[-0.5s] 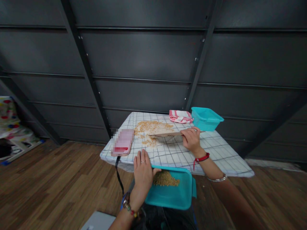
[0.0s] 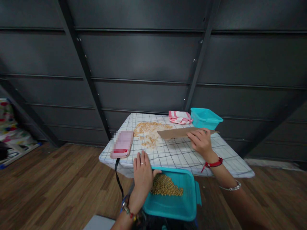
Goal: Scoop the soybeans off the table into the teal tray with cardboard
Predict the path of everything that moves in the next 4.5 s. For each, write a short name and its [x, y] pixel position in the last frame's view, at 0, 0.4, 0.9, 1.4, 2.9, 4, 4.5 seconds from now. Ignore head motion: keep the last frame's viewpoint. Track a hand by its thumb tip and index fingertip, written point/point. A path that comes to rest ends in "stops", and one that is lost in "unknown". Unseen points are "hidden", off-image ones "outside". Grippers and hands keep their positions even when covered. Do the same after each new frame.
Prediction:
brown cardboard sheet: [185, 133] [185, 144] [186, 146] stops
teal tray holding soybeans: [171, 193] [171, 194] [171, 193] [172, 196] [173, 200] [174, 198] [173, 195]
left hand: [159, 167]/[146, 153] [158, 166]/[146, 153] [158, 166]/[147, 153] [159, 167]/[146, 153] [158, 168]/[146, 153] [155, 159]/[146, 150] [151, 159]/[147, 149]
right hand: [191, 137]/[184, 136] [190, 153]/[186, 150] [175, 170]/[178, 172] [177, 169]/[177, 173] [173, 169]/[177, 174] [174, 170]/[178, 173] [175, 164]/[175, 165]

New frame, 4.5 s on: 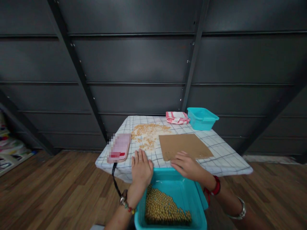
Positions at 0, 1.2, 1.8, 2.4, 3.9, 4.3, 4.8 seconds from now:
brown cardboard sheet: [184, 146] [183, 146] [182, 148] [185, 146] [189, 153] [191, 150] [180, 130]
right hand: [171, 164]/[171, 166] [180, 139]/[180, 136] [177, 137]/[177, 135] [158, 150]/[158, 150] [186, 144]/[187, 140] [187, 137]/[188, 137] [183, 118]/[183, 120]

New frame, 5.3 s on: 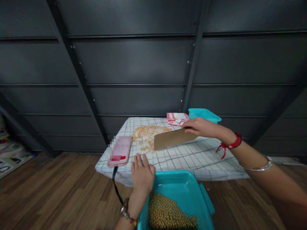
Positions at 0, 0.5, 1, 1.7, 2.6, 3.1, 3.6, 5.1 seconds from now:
brown cardboard sheet: [176, 138] [184, 149] [186, 135] [187, 133] [179, 131] [162, 134] [164, 134] [178, 140]
right hand: [184, 130]/[182, 132] [200, 153]/[185, 151] [200, 140]/[188, 138] [199, 136]/[189, 134] [190, 133]/[179, 131] [170, 134]/[162, 135] [176, 133]/[167, 134] [194, 139]/[182, 139]

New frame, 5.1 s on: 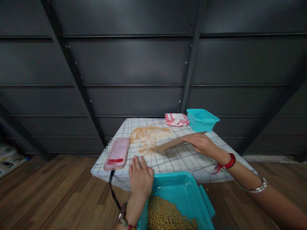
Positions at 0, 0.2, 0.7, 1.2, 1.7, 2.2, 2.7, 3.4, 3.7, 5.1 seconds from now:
brown cardboard sheet: [177, 142] [176, 142] [178, 141] [178, 140] [177, 148] [176, 151] stops
right hand: [193, 141]/[181, 141] [192, 141]/[180, 141] [193, 142]/[181, 141] [193, 141]/[181, 140] [191, 153]/[182, 152] [184, 176]/[185, 179] [182, 176]/[184, 181] [182, 177]/[185, 184] [181, 177]/[184, 182] [184, 178]/[183, 185]

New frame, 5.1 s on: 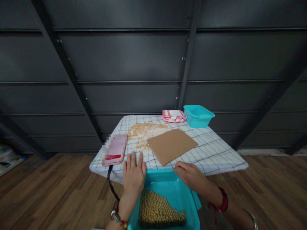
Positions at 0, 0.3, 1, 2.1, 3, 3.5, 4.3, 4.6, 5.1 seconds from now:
brown cardboard sheet: [172, 146] [172, 146] [172, 146] [171, 146] [171, 132] [169, 136] [171, 135] [167, 139] [169, 139]
right hand: [177, 170]/[177, 176] [172, 163]/[173, 167] [170, 171]/[172, 176] [181, 154]/[170, 149] [182, 135]/[175, 133] [177, 137]/[170, 136] [179, 136]/[169, 136] [177, 139]/[168, 139] [180, 139]/[170, 139]

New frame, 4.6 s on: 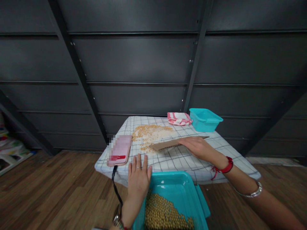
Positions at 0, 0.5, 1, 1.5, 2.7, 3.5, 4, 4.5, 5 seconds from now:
brown cardboard sheet: [177, 142] [178, 143] [179, 144] [180, 145] [180, 146] [179, 153] stops
left hand: [148, 166]/[146, 155] [148, 166]/[146, 155] [148, 166]/[146, 156] [148, 167]/[145, 156] [148, 166]/[146, 156] [150, 166]/[146, 156] [150, 166]/[147, 156] [154, 176]/[147, 157] [152, 175]/[147, 157]
right hand: [188, 144]/[177, 143] [190, 144]/[179, 143] [193, 144]/[182, 143] [196, 145]/[184, 144] [197, 146]/[186, 146] [187, 167]/[182, 164] [185, 175]/[186, 182] [187, 175]/[187, 183] [183, 168]/[177, 161]

